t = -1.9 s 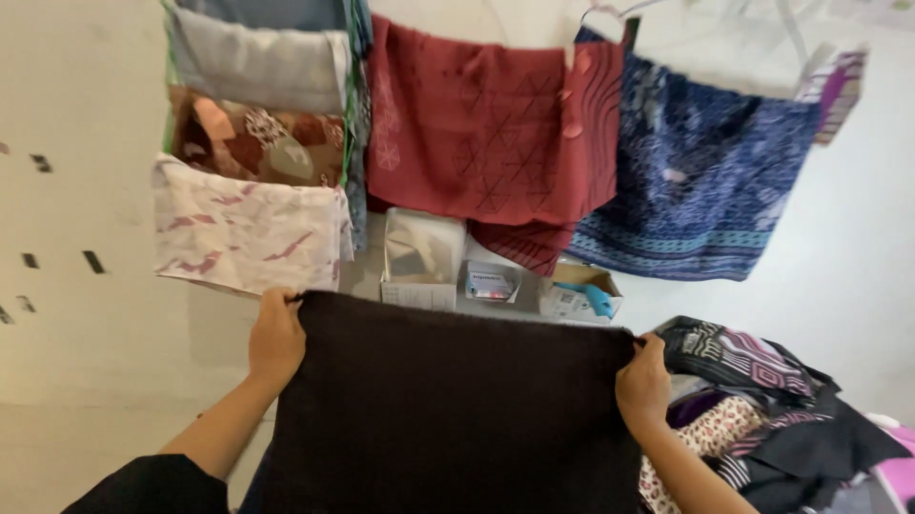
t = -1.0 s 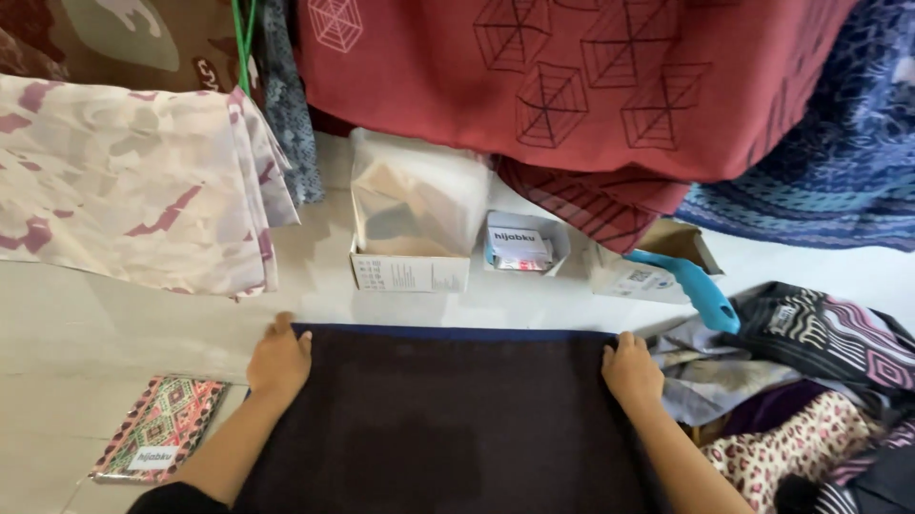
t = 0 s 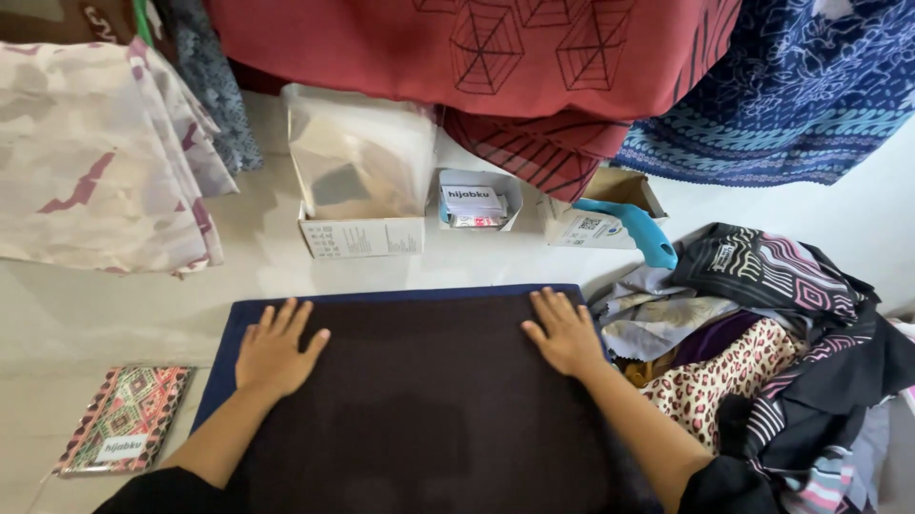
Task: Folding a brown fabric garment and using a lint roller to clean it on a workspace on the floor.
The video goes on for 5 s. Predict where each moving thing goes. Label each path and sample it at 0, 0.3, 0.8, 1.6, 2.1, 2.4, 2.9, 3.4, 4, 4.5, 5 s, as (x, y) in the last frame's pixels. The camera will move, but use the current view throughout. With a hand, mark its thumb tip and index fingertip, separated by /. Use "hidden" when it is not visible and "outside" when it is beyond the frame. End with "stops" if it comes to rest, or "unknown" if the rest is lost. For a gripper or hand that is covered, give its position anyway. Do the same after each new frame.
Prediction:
blue lint roller: (629, 223) (629, 223) (629, 223) (616, 235) (383, 346) (347, 340) (570, 314) (471, 326) (540, 322) (561, 313) (467, 364)
left hand: (324, 334)/(306, 307) (301, 320)/(277, 301) (215, 324)/(197, 309) (261, 350)/(254, 322) (307, 350)/(298, 323) (299, 344)/(292, 317) (306, 346)/(298, 318) (303, 351)/(293, 321) stops
right hand: (527, 324)/(535, 295) (541, 311)/(565, 287) (709, 177)/(688, 202) (683, 294)/(664, 240) (419, 344)/(416, 334) (367, 312)/(398, 326) (600, 295)/(617, 317) (504, 303)/(520, 306) (570, 301)/(590, 319) (595, 288)/(610, 323) (502, 331)/(517, 344)

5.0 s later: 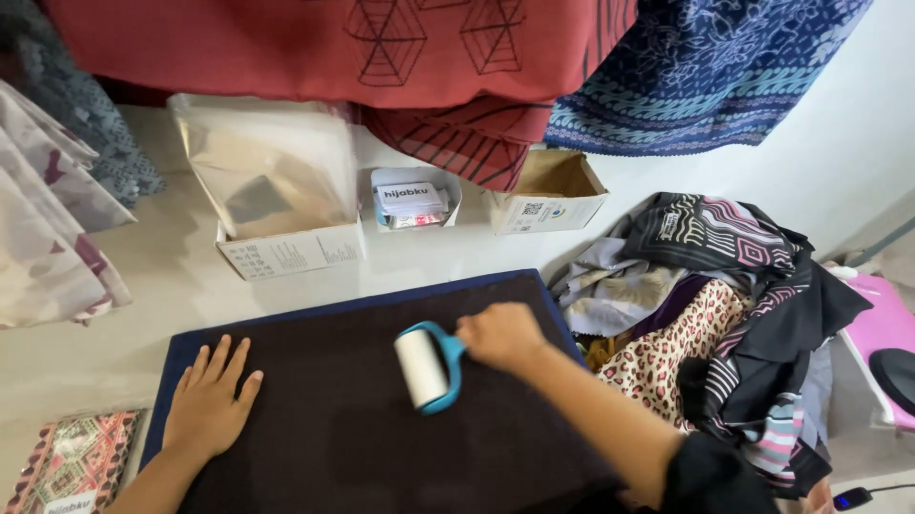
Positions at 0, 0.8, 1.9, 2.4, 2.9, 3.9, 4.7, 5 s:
blue lint roller: (435, 366) (543, 318) (250, 363) (219, 366) (210, 363) (272, 345) (295, 391) (428, 343)
left hand: (257, 379)/(241, 343) (253, 379)/(237, 344) (188, 399)/(195, 375) (196, 463)/(192, 452) (202, 458)/(194, 445) (197, 460)/(189, 451) (194, 453)/(194, 449) (203, 450)/(194, 447)
right hand: (466, 328)/(483, 338) (579, 285)/(606, 309) (287, 320)/(311, 334) (258, 325)/(284, 336) (250, 324)/(277, 335) (313, 316)/(330, 327) (334, 350)/(359, 363) (457, 308)/(483, 326)

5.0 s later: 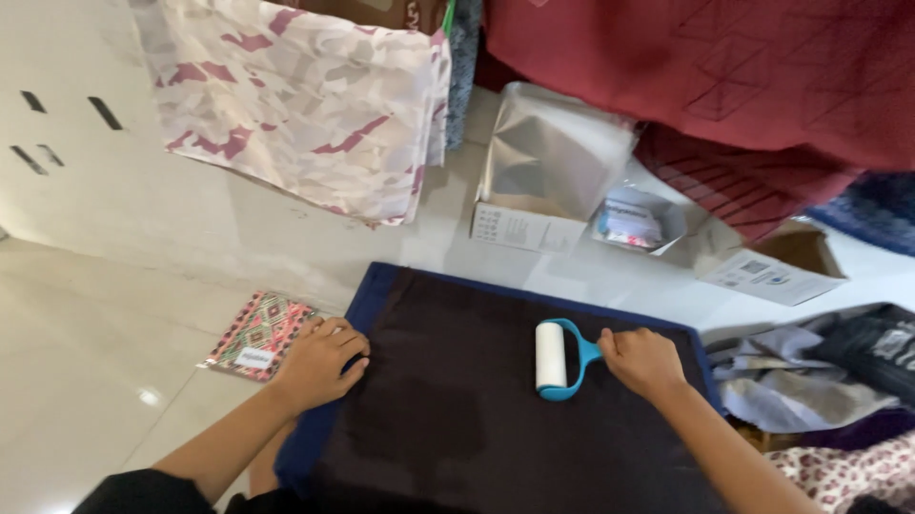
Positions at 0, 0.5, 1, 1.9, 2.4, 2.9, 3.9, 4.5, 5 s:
blue lint roller: (565, 357) (437, 389) (686, 410) (628, 351) (730, 362) (647, 399) (661, 445) (628, 437) (713, 469)
left hand: (369, 359)/(363, 354) (398, 339)/(398, 298) (398, 341)/(395, 298) (387, 340)/(386, 298) (386, 341)/(384, 299) (387, 340)/(385, 298) (393, 334)/(392, 294) (419, 382)/(425, 333) (384, 400)/(391, 350)
right hand: (608, 336)/(624, 365) (477, 361)/(496, 390) (740, 402)/(753, 425) (675, 333)/(682, 343) (792, 342)/(805, 374) (696, 376)/(713, 401) (708, 424)/(738, 467) (675, 416)/(702, 446) (769, 448)/(797, 478)

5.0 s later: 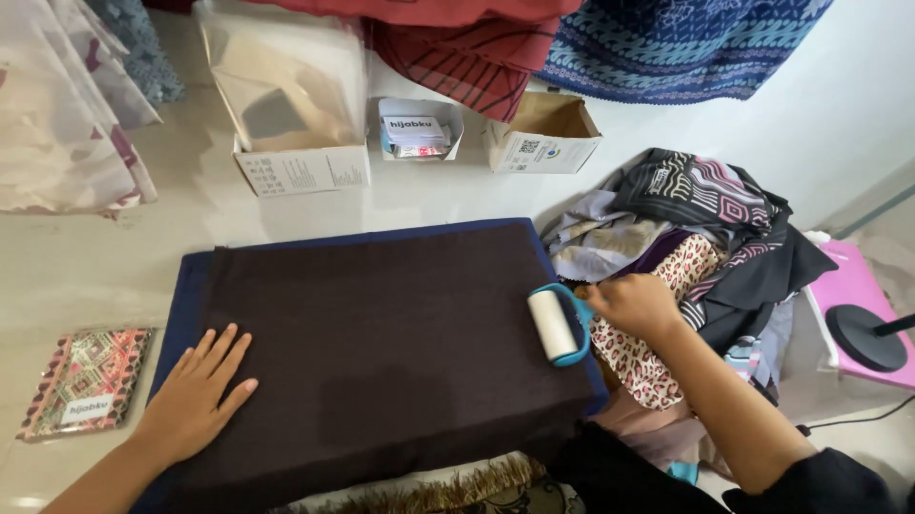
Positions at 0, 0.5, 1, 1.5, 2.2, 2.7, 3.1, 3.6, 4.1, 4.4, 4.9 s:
blue lint roller: (562, 323) (471, 331) (312, 357) (193, 388) (247, 372) (329, 331) (214, 329) (376, 290) (555, 289) (298, 392) (301, 401)
left hand: (250, 387)/(242, 337) (254, 384)/(248, 339) (215, 368)/(219, 332) (130, 367)/(132, 345) (166, 383)/(169, 348) (208, 411)/(205, 370) (208, 418)/(181, 373) (209, 414)/(190, 374) (200, 412)/(189, 384) (206, 381)/(209, 360) (198, 397)/(202, 358)
right hand: (594, 289)/(619, 304) (498, 298)/(522, 309) (334, 324)/(373, 330) (214, 350)/(262, 355) (269, 335)/(308, 343) (350, 297)/(385, 312) (246, 291)/(283, 303) (405, 254)/(430, 274) (585, 259)/(615, 276) (336, 371)/(366, 355) (326, 382)/(355, 364)

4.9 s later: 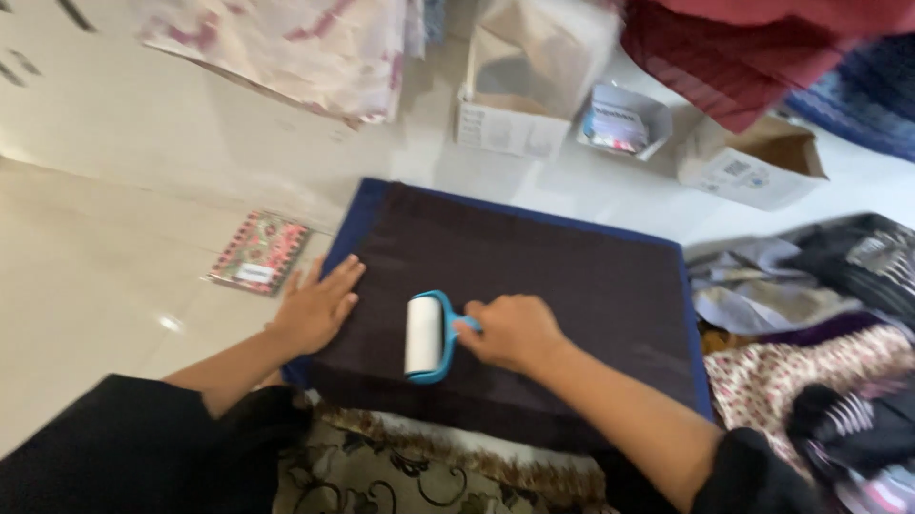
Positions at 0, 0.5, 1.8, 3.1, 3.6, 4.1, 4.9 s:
blue lint roller: (435, 336) (662, 369) (672, 396) (783, 315) (845, 202) (825, 197) (825, 197)
right hand: (462, 328)/(487, 324) (708, 363)/(732, 367) (713, 378)/(748, 401) (866, 321)/(855, 349) (837, 232)/(842, 230) (857, 286)/(813, 277) (682, 372)/(688, 372)

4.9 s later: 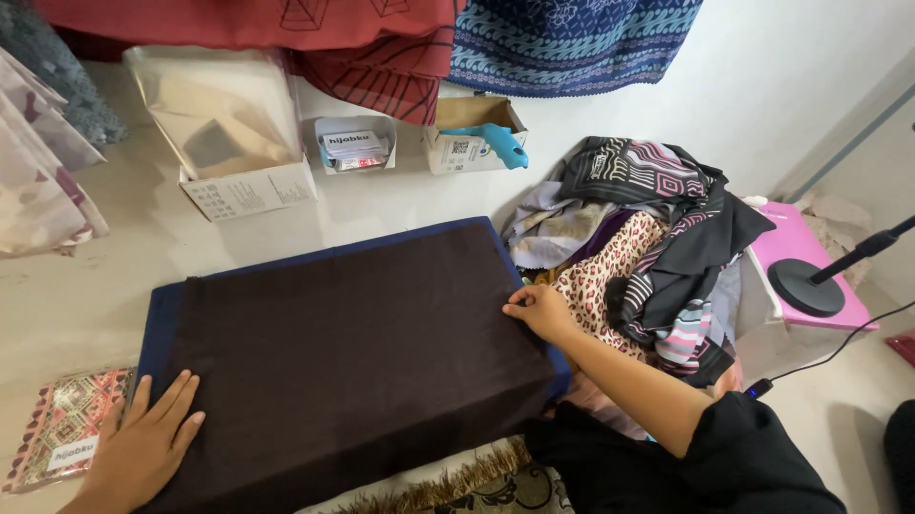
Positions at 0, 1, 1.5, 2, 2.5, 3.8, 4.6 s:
dark brown fabric garment: (350, 364) (350, 364) (350, 364) (350, 364) (316, 333) (283, 321) (214, 283)
left hand: (201, 424)/(191, 379) (207, 420)/(196, 379) (181, 400)/(181, 373) (184, 332)/(181, 321) (188, 316)/(179, 310) (159, 303)/(158, 307) (100, 278)/(103, 257)
right hand: (508, 311)/(514, 308) (523, 305)/(526, 309) (513, 296)/(521, 288) (486, 247)/(493, 233) (476, 240)/(483, 230) (481, 225)/(485, 226) (486, 204)/(483, 200)

